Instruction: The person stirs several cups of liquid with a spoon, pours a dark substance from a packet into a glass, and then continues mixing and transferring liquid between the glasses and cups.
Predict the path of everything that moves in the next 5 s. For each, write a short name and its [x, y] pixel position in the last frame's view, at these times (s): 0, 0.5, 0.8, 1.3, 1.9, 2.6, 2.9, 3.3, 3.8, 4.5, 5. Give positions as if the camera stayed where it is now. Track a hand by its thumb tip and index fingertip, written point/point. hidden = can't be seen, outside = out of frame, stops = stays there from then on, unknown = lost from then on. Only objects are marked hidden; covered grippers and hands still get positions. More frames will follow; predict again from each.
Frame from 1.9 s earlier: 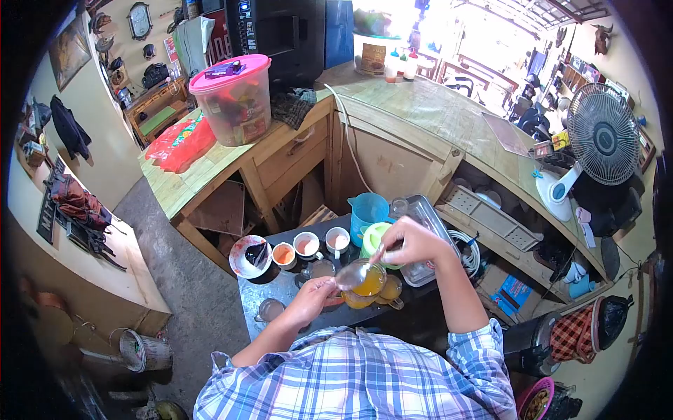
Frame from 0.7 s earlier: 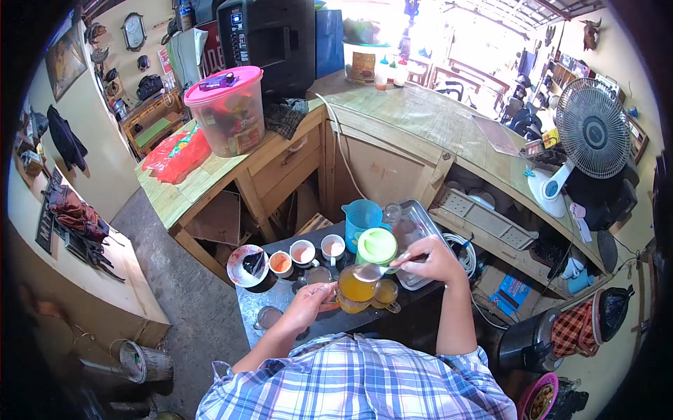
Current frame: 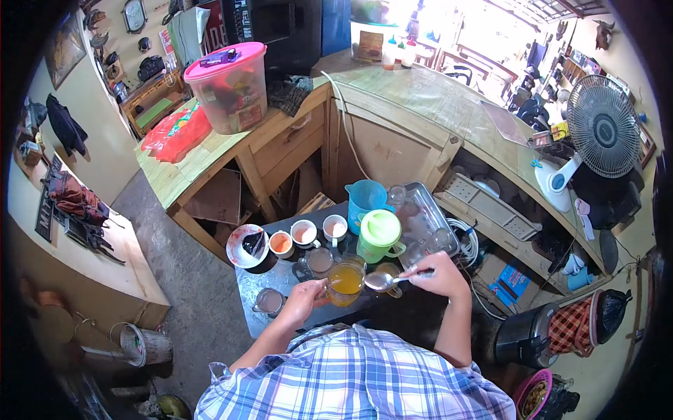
metal spoon: [400, 278] [413, 297] [416, 301] [406, 298] [392, 290] [390, 292] [398, 291] [404, 294] [425, 280] [431, 302] [387, 288]
glass mug of yellow drink: [345, 280] [333, 301] [330, 298] [335, 294] stops
glass mug of pinkish-brown drink: [269, 301] [269, 301] [269, 301] [269, 301] [269, 301] [294, 284] stops
dark packet: [252, 243] [252, 243] [252, 243] [252, 243] [252, 243] [252, 243] [252, 243] [252, 236] [258, 231] [387, 285] [340, 269]
left hand: [320, 280]/[327, 291] [313, 303]/[314, 312] [311, 300]/[313, 309] [315, 298]/[309, 293] [279, 316]/[244, 291] [299, 302]/[268, 271] [261, 264]/[248, 249] [252, 242]/[247, 235] [245, 223]/[259, 216] [404, 287]/[398, 274] [351, 267]/[344, 257]
right hand: [414, 279]/[407, 274] [426, 302]/[419, 295] [428, 306]/[421, 300] [418, 302]/[411, 296] [406, 293]/[397, 287] [405, 295]/[396, 288] [413, 296]/[405, 290] [417, 301]/[411, 295] [431, 294]/[423, 283] [438, 313]/[429, 303] [394, 298]/[385, 289]

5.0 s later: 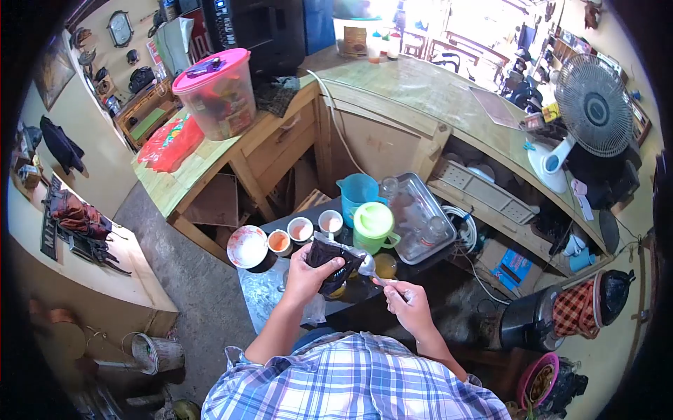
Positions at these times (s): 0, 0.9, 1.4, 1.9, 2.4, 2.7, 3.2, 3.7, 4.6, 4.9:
metal spoon: [377, 278] [322, 255] [349, 262] [372, 267] [386, 269] [396, 287] [383, 296] [386, 285] [394, 245] [396, 244]
glass mug of pinkish-brown drink: [296, 281] [296, 281] [296, 281] [285, 275] [330, 272] [345, 270] [345, 262] [348, 262] [366, 273] [371, 278]
dark packet: [333, 262] [248, 242] stops
left hand: [341, 260]/[334, 251] [250, 247]/[240, 238] [294, 297]/[286, 291] [287, 295]/[274, 293] [325, 296]/[314, 289] [337, 296]/[335, 274] [338, 288]/[330, 269] [339, 287]/[332, 267] [350, 296]/[337, 290] [353, 299]/[330, 292]
right hand: [385, 288]/[376, 280] [326, 264]/[322, 257] [353, 275]/[353, 267] [391, 271]/[395, 264] [417, 275]/[420, 270] [419, 300]/[426, 298] [398, 319]/[405, 322] [401, 310]/[410, 311] [423, 242]/[428, 234] [417, 236]/[420, 227]

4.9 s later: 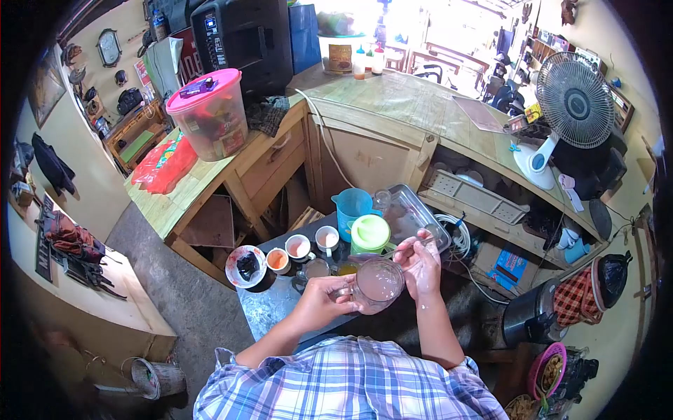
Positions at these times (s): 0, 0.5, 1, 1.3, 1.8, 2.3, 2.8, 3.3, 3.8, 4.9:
metal spoon: [397, 250] [413, 262] [400, 300] [382, 303] [402, 295] [374, 308] [375, 295] [386, 249] [382, 279] [413, 257]
glass mug of pinkish-brown drink: [377, 285] [367, 269] [361, 254] [363, 256] [363, 260] [363, 262] [369, 268] [368, 274] [371, 271] [369, 277]
left hand: [361, 306]/[339, 301] [355, 292]/[339, 290] [355, 279]/[345, 257] [357, 279]/[348, 259] [356, 283]/[345, 262] [355, 286]/[343, 259] [360, 291]/[350, 280] [356, 299]/[335, 301] [360, 295]/[338, 298] [356, 300]/[333, 303]
right hand: [417, 241]/[419, 232] [444, 263]/[449, 259] [402, 319]/[412, 330] [372, 328]/[377, 335] [401, 323]/[414, 325] [370, 321]/[380, 332] [382, 311]/[402, 313] [389, 230]/[397, 227] [390, 286]/[398, 286] [445, 247]/[451, 245]

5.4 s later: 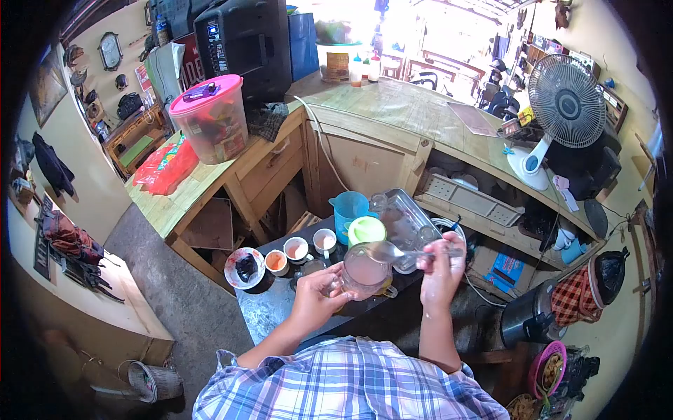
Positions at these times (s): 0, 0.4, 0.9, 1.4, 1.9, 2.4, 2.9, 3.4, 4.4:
metal spoon: [410, 254] [419, 261] [418, 270] [414, 271] [403, 273] [403, 293] [411, 293] [384, 274] [382, 275]
glass mug of pinkish-brown drink: [366, 270] [365, 272] [366, 276] [366, 282] [349, 286] [272, 284] [288, 295] [295, 290] [295, 290]
left hand: [353, 295]/[330, 297] [354, 296]/[330, 298] [354, 301]/[331, 303] [356, 305]/[330, 307] [341, 309]/[318, 312] [280, 304]/[268, 314] [293, 311]/[284, 317] [302, 312]/[284, 300] [386, 299]/[365, 281]
right hand: [439, 242]/[445, 236] [453, 244]/[455, 240] [450, 249]/[453, 245] [443, 248]/[445, 245] [436, 255]/[434, 253] [437, 283]/[428, 283] [435, 289]/[428, 289] [389, 276]/[387, 274] [381, 275]/[381, 273]

